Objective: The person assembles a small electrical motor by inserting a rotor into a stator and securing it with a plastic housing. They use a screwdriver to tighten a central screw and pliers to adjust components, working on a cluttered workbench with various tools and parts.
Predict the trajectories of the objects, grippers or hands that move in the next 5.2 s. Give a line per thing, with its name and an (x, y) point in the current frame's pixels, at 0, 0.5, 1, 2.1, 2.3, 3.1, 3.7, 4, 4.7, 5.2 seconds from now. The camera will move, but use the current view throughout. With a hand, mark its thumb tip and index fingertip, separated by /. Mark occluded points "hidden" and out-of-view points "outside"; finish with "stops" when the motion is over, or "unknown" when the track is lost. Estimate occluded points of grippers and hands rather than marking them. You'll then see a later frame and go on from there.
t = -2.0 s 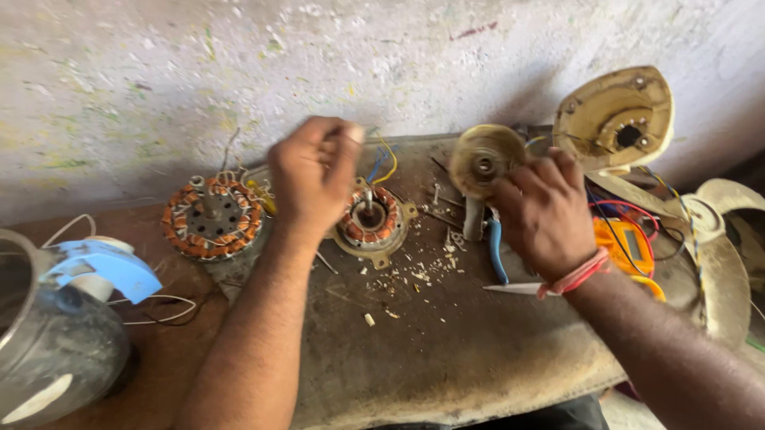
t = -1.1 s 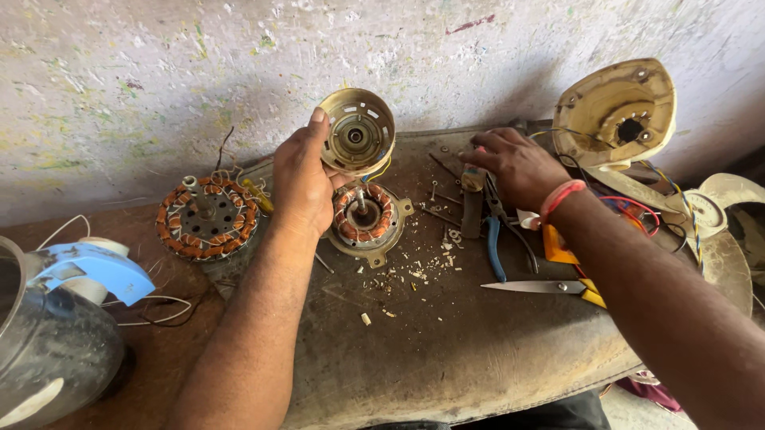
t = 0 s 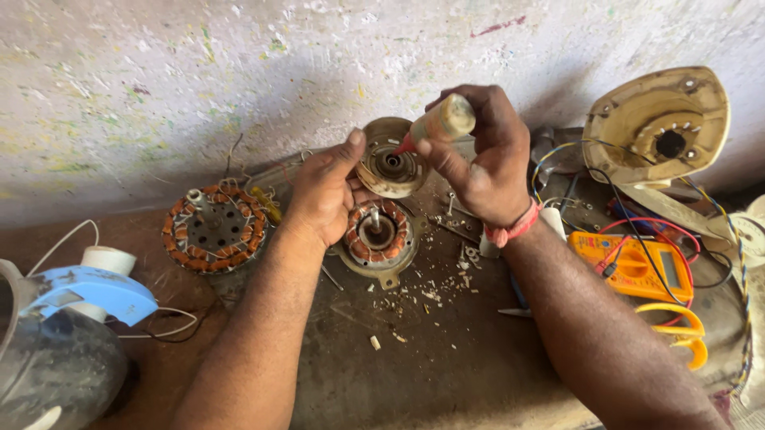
cream round motor end cover: (392, 158) (392, 156) (391, 152) (390, 144) (388, 141) (386, 138) (386, 138) (386, 139) (384, 145) (389, 147)
oil bottle with red nozzle: (440, 123) (429, 120) (437, 126) (438, 140) (433, 149) (429, 157) (423, 157) (426, 151) (428, 153) (432, 148)
left hand: (355, 137)/(378, 148) (353, 135)/(378, 149) (352, 136)/(376, 145) (362, 146)/(368, 122) (365, 148)/(365, 118) (373, 155)/(368, 114) (344, 133)/(361, 130) (346, 132)/(363, 128) (362, 140)/(363, 127) (353, 136)/(362, 132)
right hand: (421, 146)/(447, 101) (411, 151)/(437, 109) (422, 152)/(448, 115) (429, 163)/(454, 129) (422, 168)/(445, 133) (413, 172)/(440, 142) (409, 171)/(434, 139) (413, 171)/(440, 137) (414, 171)/(438, 137) (421, 166)/(445, 133)

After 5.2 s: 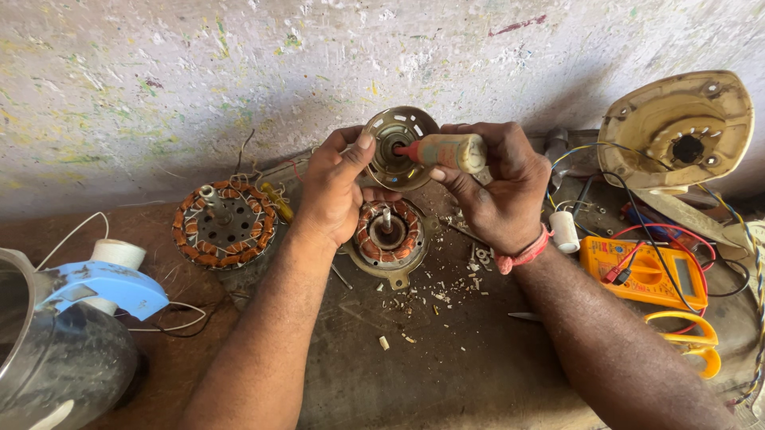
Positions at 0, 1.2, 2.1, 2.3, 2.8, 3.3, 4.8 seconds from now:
cream round motor end cover: (400, 148) (398, 142) (425, 157) (431, 170) (386, 210) (385, 215) (387, 223)
oil bottle with red nozzle: (447, 152) (529, 109) hidden hidden (503, 173) stops
left hand: (364, 137)/(373, 132) (368, 144)/(365, 123) (398, 183)/(400, 135) (417, 197)/(420, 144) (316, 128)/(318, 117) (325, 134)/(328, 123) (361, 170)/(364, 200)
right hand: (434, 169)/(459, 136) (520, 107)/(536, 74) (491, 161)/(435, 132) (447, 191)/(438, 137) (387, 271)/(406, 159) (389, 275)/(396, 170) (381, 287)/(385, 175)

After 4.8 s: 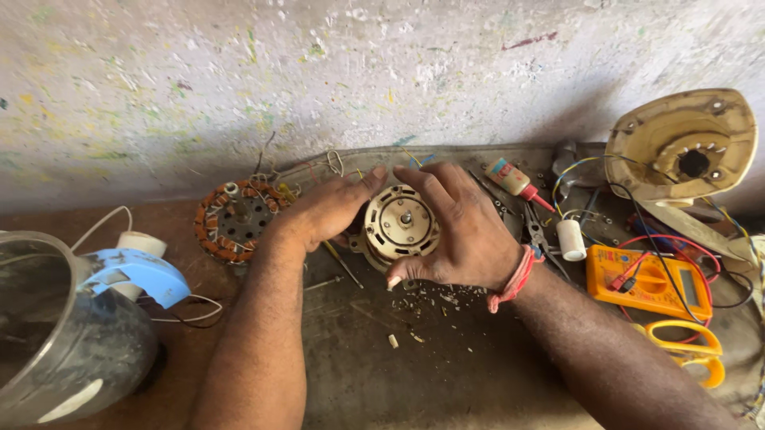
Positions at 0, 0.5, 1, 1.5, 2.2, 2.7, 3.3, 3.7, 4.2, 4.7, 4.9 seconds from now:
cream round motor end cover: (403, 221) (433, 216) (425, 217) (423, 213) (426, 213) (425, 216) (425, 217) (425, 227) (410, 232) (416, 239) (419, 241)
motor body with copper stator, shaft and wires: (390, 253) (407, 243) (403, 244) (402, 243) (406, 244) (408, 245) (410, 244) (416, 251) (413, 234) (414, 226) (413, 226)
left hand: (378, 172)/(378, 202) (412, 173)/(424, 181) (424, 188)/(411, 193) (423, 191)/(407, 190) (421, 185)/(409, 190) (423, 198)/(420, 191) (421, 205)/(417, 186) (418, 234)/(433, 196) (408, 240)/(418, 191) (400, 251)/(412, 197) (413, 252)/(411, 188)
right hand: (395, 282)/(402, 176) (446, 264)/(421, 176) (413, 260)/(407, 171) (412, 250)/(413, 168) (439, 256)/(424, 168) (444, 265)/(419, 175) (447, 190)/(440, 189) (447, 224)/(425, 195) (428, 238)/(412, 194) (436, 252)/(408, 199) (437, 252)/(410, 197)

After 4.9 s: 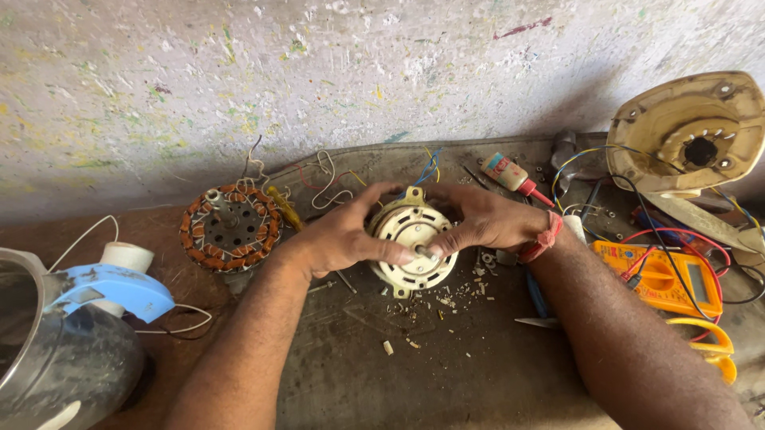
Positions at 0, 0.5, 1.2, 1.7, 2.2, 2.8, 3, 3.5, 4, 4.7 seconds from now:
cream round motor end cover: (414, 246) (427, 227) (428, 228) (437, 241) (447, 238) (422, 236) stops
motor body with copper stator, shaft and wires: (404, 233) (407, 208) (398, 215) (403, 231) (409, 234) (383, 229) (385, 240) (378, 235) (375, 236) (386, 234)
left hand: (406, 260)/(404, 189) (435, 260)/(403, 161) (454, 250)/(386, 184) (423, 276)/(394, 197) (403, 278)/(397, 211) (404, 267)/(352, 242) (389, 213)/(353, 211) (351, 186)/(354, 184) (357, 198)/(359, 182) (370, 225)/(352, 230)
right hand: (432, 259)/(403, 199) (449, 255)/(409, 176) (454, 229)/(443, 190) (466, 257)/(448, 228) (453, 269)/(435, 211) (433, 262)/(428, 205) (425, 268)/(428, 208) (425, 269)/(425, 206) (425, 273)/(421, 203) (428, 275)/(412, 195)

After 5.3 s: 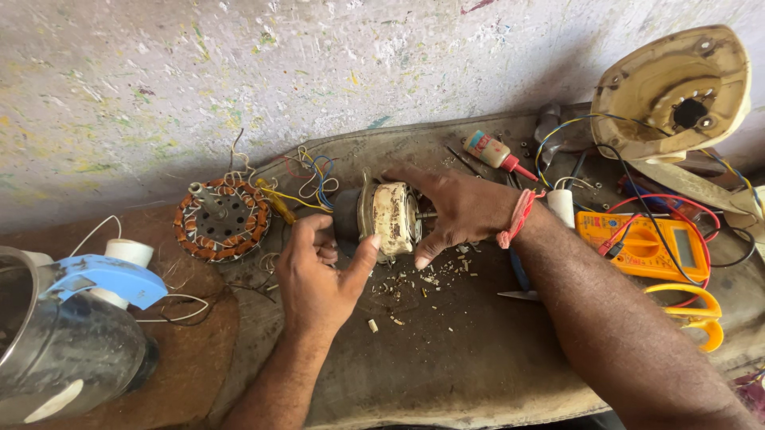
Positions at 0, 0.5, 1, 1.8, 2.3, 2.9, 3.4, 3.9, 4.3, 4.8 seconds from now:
cream round motor end cover: (394, 217) (388, 204) (382, 199) (380, 196) (380, 195) (383, 185) (389, 180) stops
motor body with copper stator, shaft and wires: (353, 217) (354, 209) (347, 206) (342, 210) (343, 208) (347, 198) (356, 190) (352, 184) stops
left hand: (375, 241)/(332, 220) (353, 221)/(331, 212) (346, 219)/(320, 218) (294, 220)/(300, 205) (286, 219)/(304, 215) (295, 222)/(315, 221) (359, 172)/(334, 174) (352, 171)/(334, 156) (362, 179)/(342, 157) (360, 176)/(340, 152)
right hand: (420, 269)/(388, 170) (397, 251)/(389, 160) (389, 240)/(392, 156) (386, 236)/(391, 155) (386, 233)/(385, 152) (388, 215)/(394, 143) (390, 211)/(404, 141) (397, 228)/(381, 143) (399, 231)/(377, 138) (443, 182)/(444, 158)

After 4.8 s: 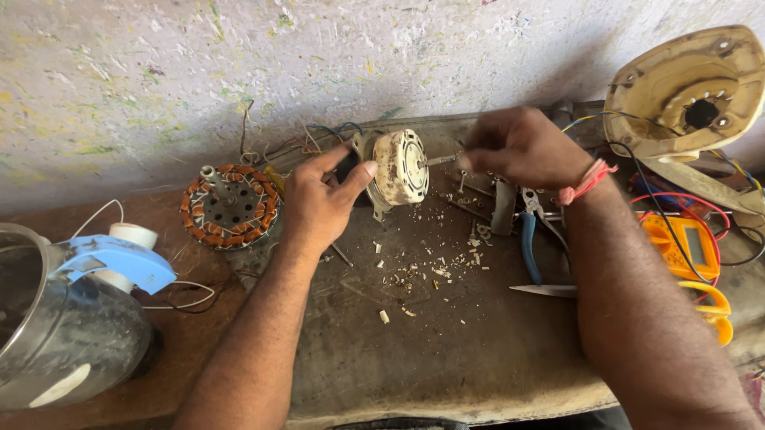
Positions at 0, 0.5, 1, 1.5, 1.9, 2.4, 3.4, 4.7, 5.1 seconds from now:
long thin dark screw: (469, 210) (459, 183) (447, 149) (410, 161) (414, 168) (408, 176) (401, 180) (406, 177) (399, 177)
left hand: (374, 166)/(354, 142) (361, 166)/(343, 149) (361, 166)/(341, 148) (360, 166)/(343, 151) (358, 166)/(345, 149) (359, 165)/(343, 151) (361, 166)/(346, 152) (370, 168)/(343, 149) (376, 169)/(346, 152)
right hand: (456, 174)/(456, 151) (460, 198)/(447, 186) (454, 147)/(459, 121) (433, 150)/(445, 132) (442, 165)/(449, 159) (426, 180)/(430, 169) (408, 181)/(425, 178) (413, 181)/(425, 168) (402, 178)/(428, 178)

